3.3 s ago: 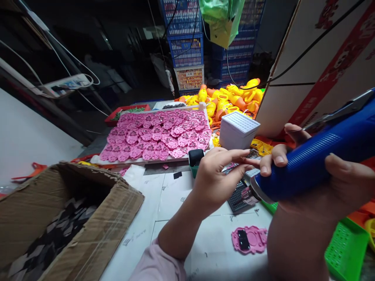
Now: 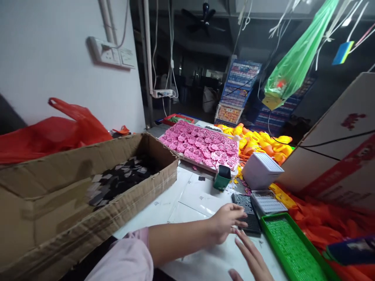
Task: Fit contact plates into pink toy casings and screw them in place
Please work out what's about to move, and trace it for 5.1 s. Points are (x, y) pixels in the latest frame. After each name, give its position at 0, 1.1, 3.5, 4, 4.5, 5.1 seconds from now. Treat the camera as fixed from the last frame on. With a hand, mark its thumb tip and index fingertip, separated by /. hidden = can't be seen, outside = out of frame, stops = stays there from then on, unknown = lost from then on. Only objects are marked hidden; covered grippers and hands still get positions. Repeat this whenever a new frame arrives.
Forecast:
pink toy casing: hidden hidden hidden hidden (190, 150) (213, 176)
left hand: (248, 211)/(243, 212) (203, 179)/(212, 183) (187, 152)/(184, 151) unknown
right hand: (235, 265)/(234, 240) (207, 235)/(201, 216) (210, 215)/(207, 214) (211, 213)/(208, 212) (211, 212)/(208, 212) (220, 206)/(218, 198)

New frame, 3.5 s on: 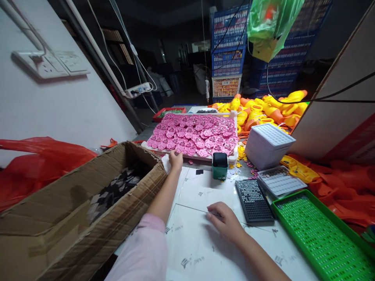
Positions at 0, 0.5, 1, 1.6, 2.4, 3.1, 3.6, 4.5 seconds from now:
pink toy casing: hidden hidden (178, 146) (204, 171) (210, 192) (213, 194) (205, 192) (194, 183)
right hand: (209, 214)/(207, 212) (210, 211)/(208, 210) (210, 211)/(208, 210) (216, 204)/(216, 193) (213, 211)/(218, 188) (215, 206)/(220, 194) (217, 204)/(222, 191) (221, 201)/(223, 192)

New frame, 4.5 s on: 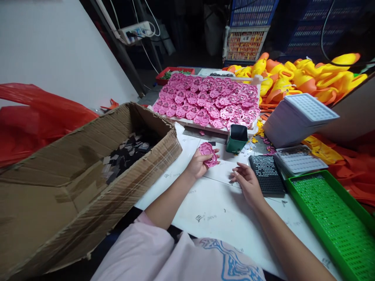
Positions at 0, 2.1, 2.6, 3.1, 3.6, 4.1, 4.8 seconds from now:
pink toy casing: (208, 154) (204, 149) (197, 145) (200, 146) (203, 113) (200, 124) (195, 140)
left hand: (215, 156)/(210, 147) (204, 147)/(204, 143) (198, 143)/(195, 139) (202, 147)/(198, 139) (203, 106)/(203, 106) unknown

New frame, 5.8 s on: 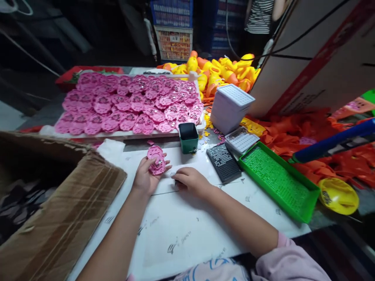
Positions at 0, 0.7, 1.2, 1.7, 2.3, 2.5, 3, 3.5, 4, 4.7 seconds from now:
pink toy casing: (156, 159) (168, 163) (167, 162) (168, 162) (174, 164) (175, 163) (172, 162) (164, 160) (174, 161) (175, 164)
small black contact plate: (173, 161) (186, 170) (181, 169) (182, 167) (185, 165) (184, 165) (185, 165) (180, 168) stops
left hand: (158, 159)/(158, 154) (178, 169)/(168, 159) (180, 170)/(167, 160) (178, 167)/(168, 158) (172, 162)/(175, 155) (177, 166)/(177, 156) (183, 172)/(175, 157) (177, 168)/(166, 157) (181, 171)/(176, 157) (182, 170)/(177, 159)
right hand: (176, 186)/(170, 181) (188, 164)/(189, 159) (184, 167)/(188, 160) (183, 170)/(184, 164) (187, 164)/(188, 160) (186, 165)/(189, 164) (186, 168)/(185, 159) (182, 172)/(183, 163) (181, 173)/(182, 165) (180, 174)/(181, 166)

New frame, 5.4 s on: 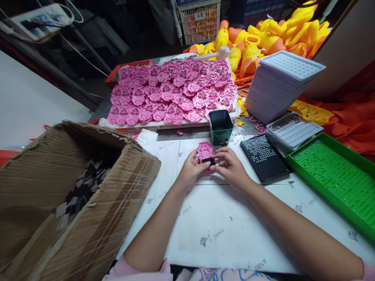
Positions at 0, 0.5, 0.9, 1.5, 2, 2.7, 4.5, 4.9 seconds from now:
pink toy casing: (206, 155) (206, 155) (206, 156) (205, 156) (205, 156) (205, 156) (230, 175) (248, 190)
small black contact plate: (208, 162) (208, 162) (207, 162) (208, 163) (208, 163) (207, 163) (231, 183) (246, 197)
left hand: (213, 162)/(208, 149) (213, 163)/(209, 150) (214, 163)/(208, 150) (214, 163)/(208, 150) (214, 163)/(208, 151) (214, 163)/(207, 151) (245, 190)/(230, 160) (270, 210)/(244, 171)
right hand: (210, 166)/(211, 159) (210, 167)/(211, 159) (210, 167)/(211, 160) (210, 169)/(211, 160) (210, 168)/(211, 160) (212, 168)/(210, 160) outside outside

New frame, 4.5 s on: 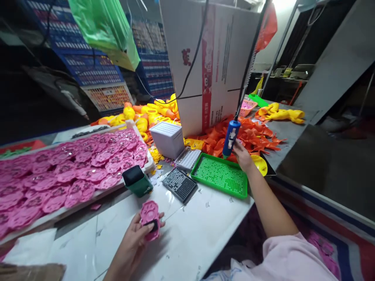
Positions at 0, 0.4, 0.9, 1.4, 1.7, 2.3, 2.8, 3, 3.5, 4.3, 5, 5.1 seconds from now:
blue electric screwdriver: (231, 137) (228, 137) (230, 125) (191, 148) (194, 151) (194, 152) (195, 152) (194, 153) (193, 153) (175, 173) (169, 176) (169, 176)
pink toy casing: (150, 219) (164, 222) (169, 210) (171, 206) (173, 208) (172, 209) (172, 209) (172, 209) (169, 209) (166, 205) stops
small black contact plate: (152, 226) (165, 228) (170, 214) (172, 212) (173, 215) (172, 216) (172, 216) (172, 215) (170, 215) (167, 212) stops
left hand: (158, 223)/(152, 206) (173, 225)/(165, 207) (177, 213)/(172, 203) (176, 208)/(173, 200) (177, 209)/(174, 202) (176, 210)/(174, 203) (176, 210)/(174, 203) (176, 210)/(174, 203) (174, 210)/(171, 202) (171, 207)/(167, 201) stops
right hand: (233, 144)/(230, 139) (225, 140)/(224, 137) (215, 133)/(220, 131) (175, 160)/(180, 162) (181, 162)/(185, 165) (180, 164)/(185, 164) (180, 164)/(187, 165) (180, 165)/(186, 164) (179, 165)/(185, 161) (169, 174)/(174, 161) (165, 180)/(168, 166) (165, 180)/(168, 166)

